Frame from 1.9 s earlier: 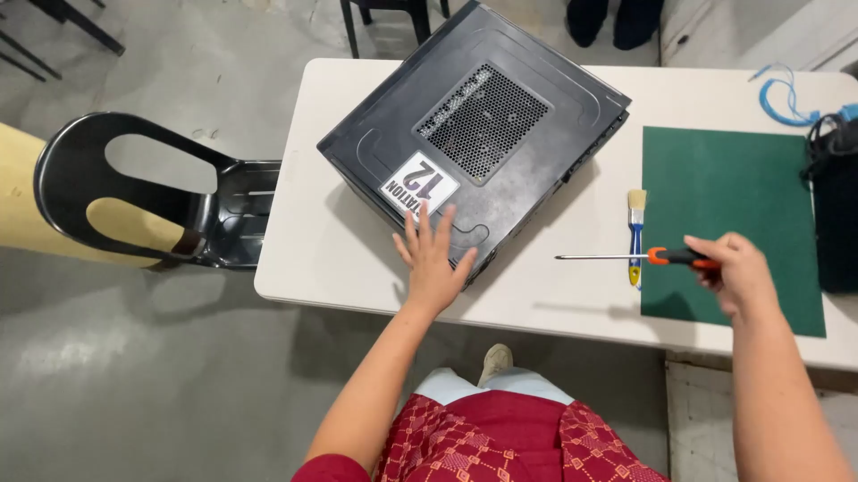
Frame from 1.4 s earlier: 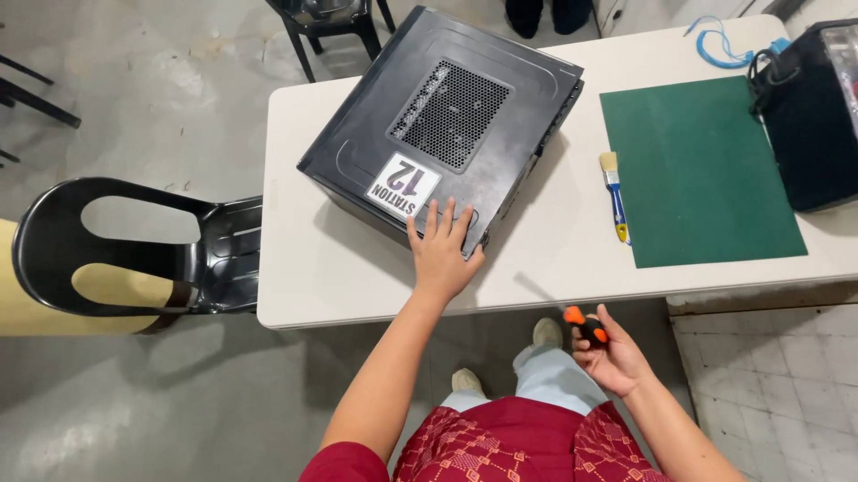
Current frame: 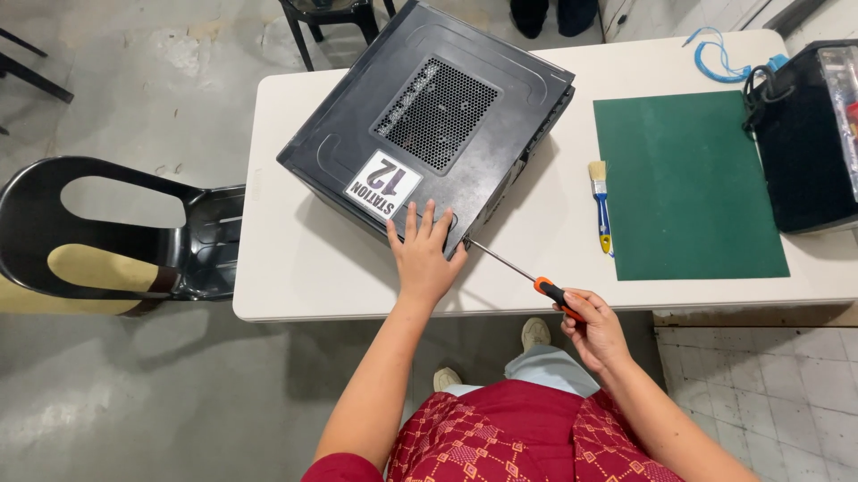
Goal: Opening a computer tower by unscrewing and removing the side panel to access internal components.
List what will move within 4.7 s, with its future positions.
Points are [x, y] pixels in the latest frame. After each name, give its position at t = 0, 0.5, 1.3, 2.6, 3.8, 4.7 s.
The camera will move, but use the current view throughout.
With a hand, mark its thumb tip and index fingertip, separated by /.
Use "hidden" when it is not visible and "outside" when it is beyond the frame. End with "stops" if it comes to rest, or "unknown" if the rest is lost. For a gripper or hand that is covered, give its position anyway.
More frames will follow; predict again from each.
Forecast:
left hand: [459, 245]/[450, 213] [460, 245]/[450, 213] [461, 244]/[450, 214] [502, 244]/[514, 259] [491, 249]/[498, 257] [484, 251]/[497, 249]
right hand: [566, 295]/[562, 290] [567, 296]/[564, 291] [560, 299]/[563, 294] [566, 301]/[565, 285] [566, 320]/[559, 286] [577, 297]/[567, 302]

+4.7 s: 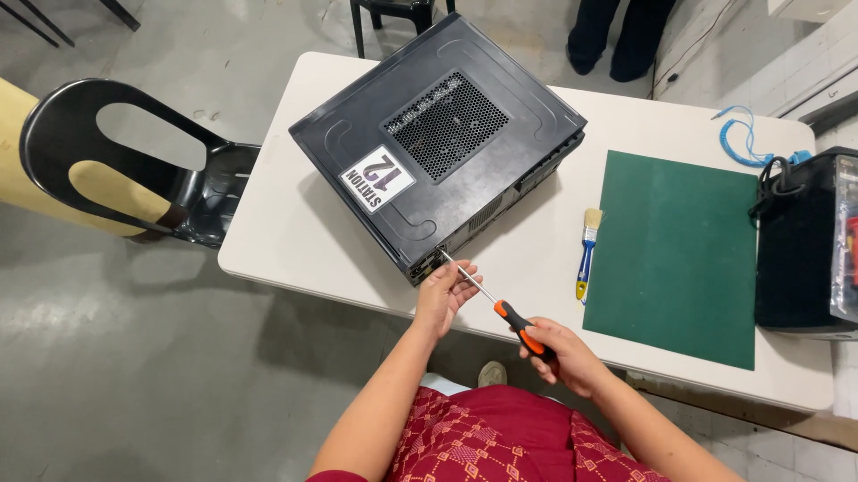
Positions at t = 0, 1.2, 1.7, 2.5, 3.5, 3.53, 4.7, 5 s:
right hand: [527, 329]/[518, 332] [518, 339]/[524, 317] [515, 340]/[515, 324] [512, 343]/[509, 329] [509, 344]/[515, 322] [509, 343]/[515, 321] [512, 334]/[501, 332] [507, 345]/[510, 322]

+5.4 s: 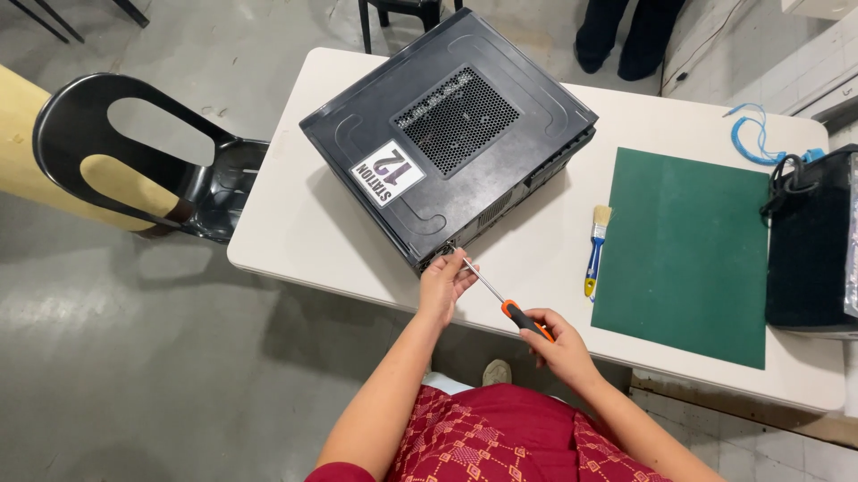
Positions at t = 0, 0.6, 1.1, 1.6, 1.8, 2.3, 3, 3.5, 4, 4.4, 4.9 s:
orange and black screwdriver: [507, 305] [510, 308] [522, 315] [593, 270] [586, 253] [587, 244] stops
small silver screw: hidden hidden hidden hidden hidden [537, 262] hidden hidden hidden hidden [640, 160]
left hand: [460, 251]/[465, 255] [466, 255]/[474, 257] [471, 240]/[485, 235] [501, 268]/[515, 266] [514, 281]/[521, 281] [532, 266]/[531, 266] [555, 206]/[544, 214] [588, 227]/[592, 211] [582, 236]/[582, 235] [579, 231]/[578, 232] [375, 90]/[363, 75]
right hand: [522, 333]/[520, 318] [519, 344]/[518, 327] [529, 350]/[529, 332] [577, 293]/[589, 295] [575, 274]/[591, 273] [546, 253]/[532, 260] [556, 231]/[552, 233] [642, 177]/[637, 186] [641, 163]/[640, 173] [638, 161]/[644, 161] [551, 150]/[553, 164]

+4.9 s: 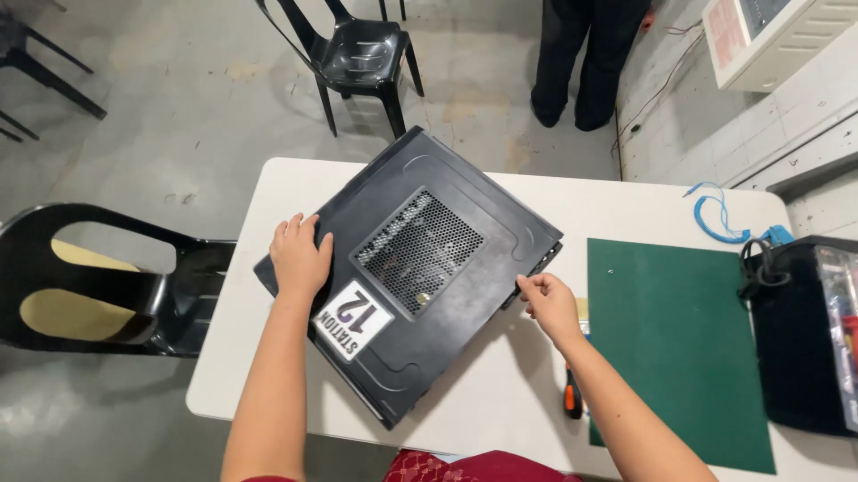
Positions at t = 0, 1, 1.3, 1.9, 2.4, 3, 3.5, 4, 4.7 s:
black vented side panel with Station 12 label: [410, 268] [423, 270] [453, 294] [459, 294] [630, 345] [772, 283] [844, 317] [822, 331] [836, 341]
left hand: [329, 236]/[315, 220] [325, 218]/[310, 225] [321, 222]/[307, 232] [347, 250]/[346, 248] [496, 281]/[500, 298] [597, 395]/[597, 366] [584, 442]/[600, 381] [575, 441]/[590, 380] [579, 442]/[592, 381]
right hand: [519, 279]/[523, 289] [507, 282]/[514, 276] [526, 297]/[536, 285] [558, 296]/[567, 281] [839, 344]/[817, 323] outside outside outside outside

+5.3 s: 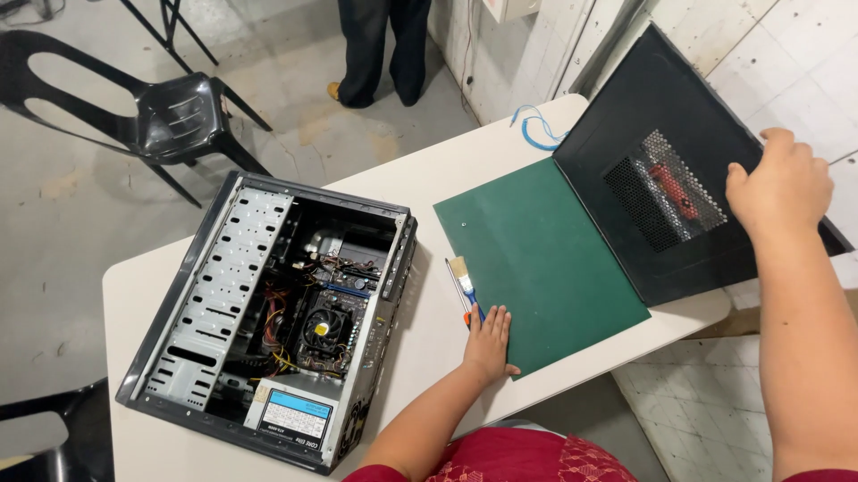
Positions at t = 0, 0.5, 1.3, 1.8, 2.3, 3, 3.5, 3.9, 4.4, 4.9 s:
black vented side panel with Station 12 label: [674, 183] [648, 193] stops
black computer tower case: [275, 319] [275, 319] [275, 319] [266, 323] [288, 354] [300, 357] [297, 359] [296, 349] stops
left hand: [521, 372]/[510, 314] [490, 369]/[469, 323] [277, 422]/[210, 417] [242, 439]/[191, 442] [208, 456]/[169, 420] [214, 448]/[185, 403] [219, 411]/[168, 376] [422, 402]/[430, 396] [437, 401]/[434, 411] [433, 393]/[426, 405]
right hand: [734, 166]/[770, 135] [521, 267]/[522, 271] [430, 284]/[423, 259] [400, 294]/[392, 282] [411, 402]/[416, 398] [404, 451]/[421, 437] [436, 369]/[443, 382] [432, 360]/[438, 373] [433, 359]/[442, 375] [442, 362]/[423, 303]

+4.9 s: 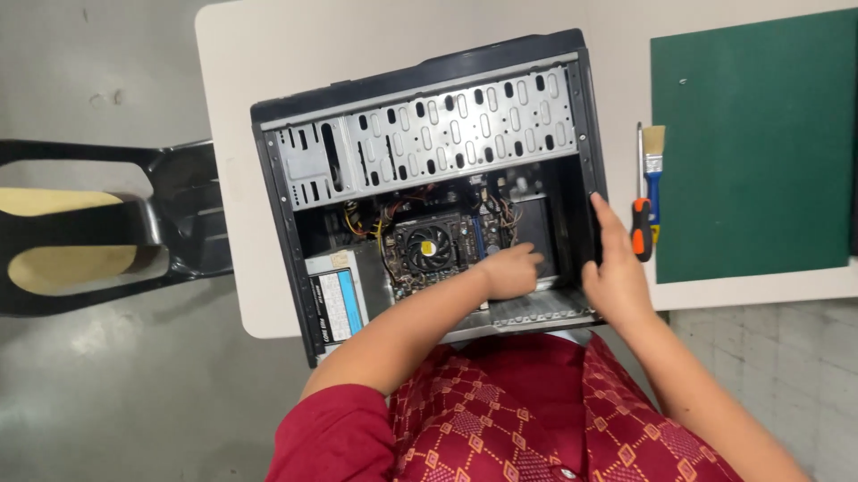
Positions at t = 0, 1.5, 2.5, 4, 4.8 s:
left hand: [528, 274]/[519, 283] [506, 278]/[510, 270] [527, 259]/[521, 265] [531, 259]/[523, 268] [532, 255]/[529, 261]
right hand: [593, 262]/[596, 189] [586, 221]/[593, 150] stops

